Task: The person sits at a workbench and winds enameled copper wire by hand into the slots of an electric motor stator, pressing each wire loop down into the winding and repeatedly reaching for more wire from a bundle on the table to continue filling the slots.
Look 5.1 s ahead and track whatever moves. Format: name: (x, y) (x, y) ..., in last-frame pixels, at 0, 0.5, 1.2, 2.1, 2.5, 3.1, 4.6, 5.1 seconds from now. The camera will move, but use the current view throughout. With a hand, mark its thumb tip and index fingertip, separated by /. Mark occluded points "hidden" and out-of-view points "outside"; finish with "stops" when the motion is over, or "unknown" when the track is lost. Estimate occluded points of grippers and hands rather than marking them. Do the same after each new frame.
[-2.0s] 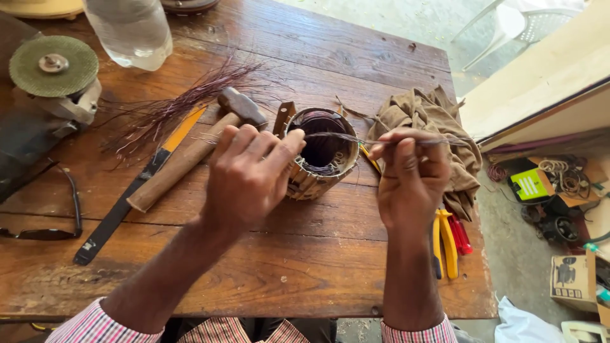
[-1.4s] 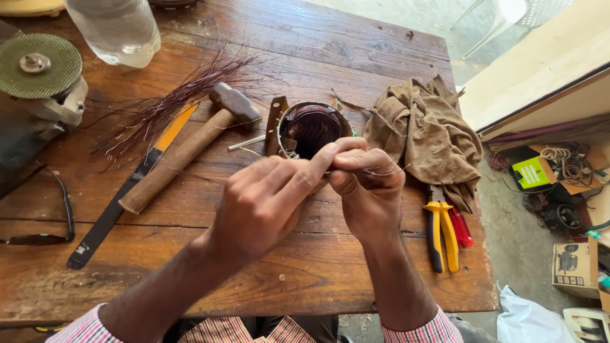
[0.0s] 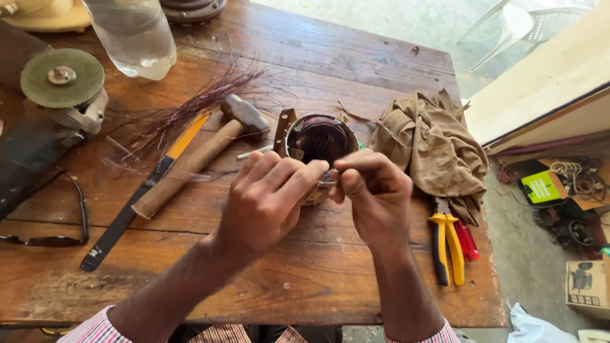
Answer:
small bunch of copper wire strands: (281, 179) (290, 163) (217, 121) (165, 105) hidden hidden hidden hidden
left hand: (307, 180)/(323, 160) (308, 161)/(315, 146) (242, 116)/(258, 100) (191, 94)/(179, 79) (316, 166)/(312, 157) (316, 174)/(318, 151) (313, 173)/(310, 162) (312, 168)/(310, 158)
right hand: (350, 174)/(341, 163) (400, 140)/(392, 144) (437, 133)/(435, 105) (420, 120)/(417, 99) (360, 139)/(360, 141) (343, 171)/(333, 164) unknown

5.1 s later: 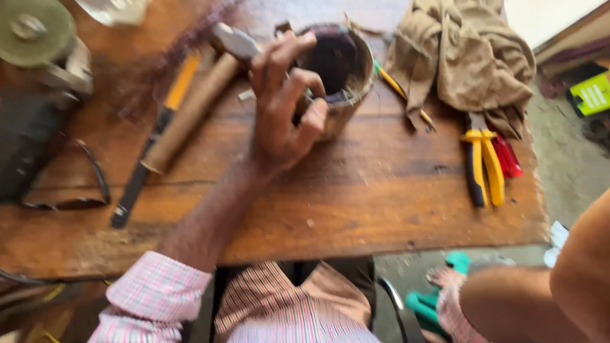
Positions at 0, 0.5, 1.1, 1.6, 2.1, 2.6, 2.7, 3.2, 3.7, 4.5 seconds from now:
left hand: (318, 103)/(314, 92) (318, 105)/(319, 89) (320, 110)/(315, 98) (318, 111)/(314, 88) (317, 119)/(307, 101) (318, 120)/(314, 101) (319, 119)/(313, 106) (321, 114)/(321, 107) (333, 99)/(324, 101) (325, 96)/(323, 93)

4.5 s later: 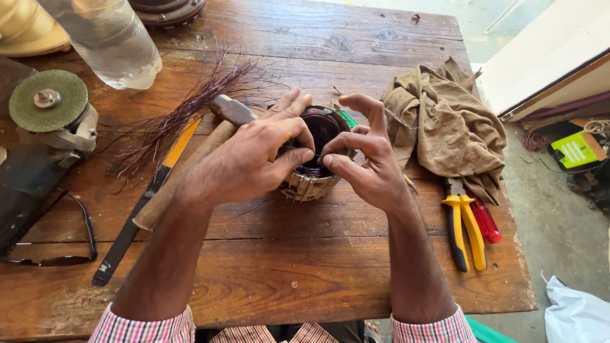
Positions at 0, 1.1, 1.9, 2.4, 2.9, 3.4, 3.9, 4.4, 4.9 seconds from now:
thin copper wire strand: (318, 157) (312, 156) (343, 145) (341, 138) (345, 133) (351, 111) (333, 99) (167, 70) (164, 85)
left hand: (311, 161)/(310, 157) (313, 194)/(302, 170) (335, 150)/(333, 151) (341, 137)/(334, 130) (339, 124)/(341, 123) (312, 113)/(309, 110) (279, 111)/(283, 103) (168, 69)/(173, 71) (166, 87)/(167, 87)
right hand: (325, 163)/(324, 155) (319, 165)/(325, 158) (333, 143)/(331, 147) (338, 141)/(337, 139) (336, 131)/(341, 130) (388, 119)/(395, 119) (396, 112)/(393, 117) (374, 116)/(388, 86) (368, 118)/(386, 89)

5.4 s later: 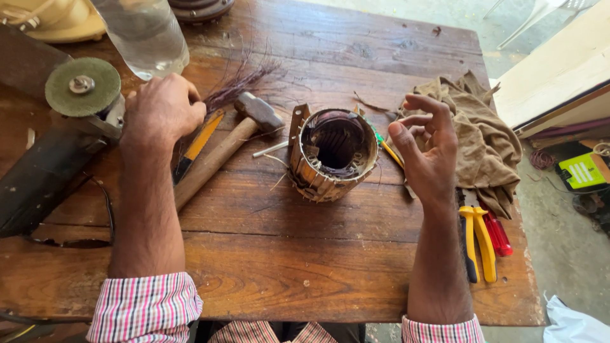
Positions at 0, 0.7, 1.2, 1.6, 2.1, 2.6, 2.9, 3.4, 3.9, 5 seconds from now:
thin copper wire strand: (198, 103) (208, 43) (387, 155) (396, 144) (406, 147) (264, 76) (194, 80) (195, 114) hidden hidden
left hand: (200, 112)/(199, 105) (205, 39)/(211, 32) (374, 160)/(386, 159) (364, 166)/(373, 162) (346, 177)/(356, 172) (261, 82)/(265, 81) (196, 83)/(195, 84) (205, 124)/(195, 115) (339, 170)/(336, 167) (327, 176)/(333, 172)
right hand: (392, 127)/(409, 101) (400, 120)/(409, 103) (416, 140)/(397, 137) (450, 119)/(435, 130) (490, 110)/(468, 119) (490, 109)/(466, 119) (471, 107)/(451, 117) (467, 108)/(448, 119) (419, 113)/(413, 116) (388, 130)/(408, 108)

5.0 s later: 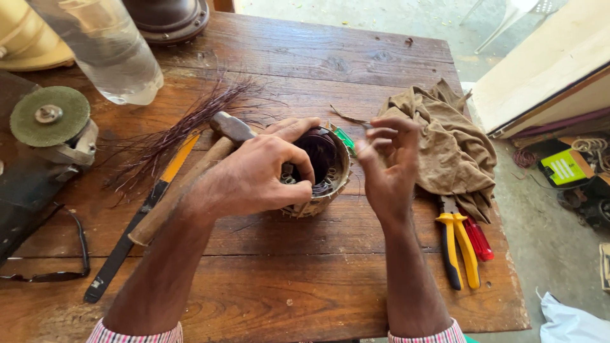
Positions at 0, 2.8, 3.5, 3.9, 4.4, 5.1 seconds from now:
left hand: (303, 193)/(310, 188) (311, 190)/(309, 189) (313, 187)/(314, 182) (311, 189)/(307, 184) (305, 192)/(307, 186) (315, 178)/(316, 178)

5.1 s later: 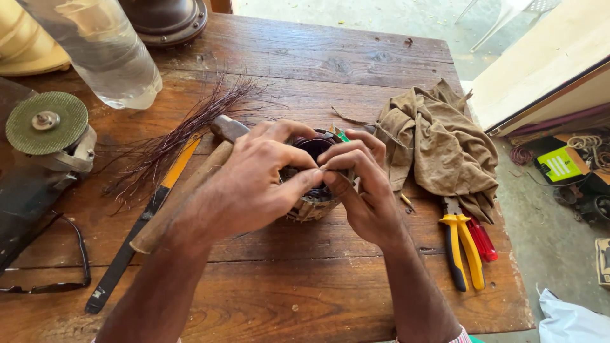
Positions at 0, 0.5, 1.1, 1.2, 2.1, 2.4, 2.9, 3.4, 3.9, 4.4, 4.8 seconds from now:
thin copper wire strand: (320, 169) (327, 165) (335, 159) (346, 156) (340, 154) (355, 173) (366, 168) (388, 163) (397, 156) (452, 147) (388, 137)
left hand: (320, 182)/(320, 182) (319, 174)/(321, 173) (330, 170)/(329, 159) (345, 172)/(342, 159) (338, 192)/(332, 185) (339, 192)/(334, 186) (340, 191)/(337, 185) (343, 188)/(330, 185) (345, 189)/(335, 184) (342, 188)/(331, 184) (365, 174)/(347, 139)
right hand: (322, 180)/(326, 173) (328, 173)/(332, 164) (324, 171)/(331, 167) (330, 171)/(335, 167) (351, 158)/(351, 166) (373, 151)/(363, 158) (379, 146)/(367, 147) (396, 136)/(397, 168) (404, 140)/(389, 166) (534, 146)/(496, 179) (445, 143)/(417, 150)

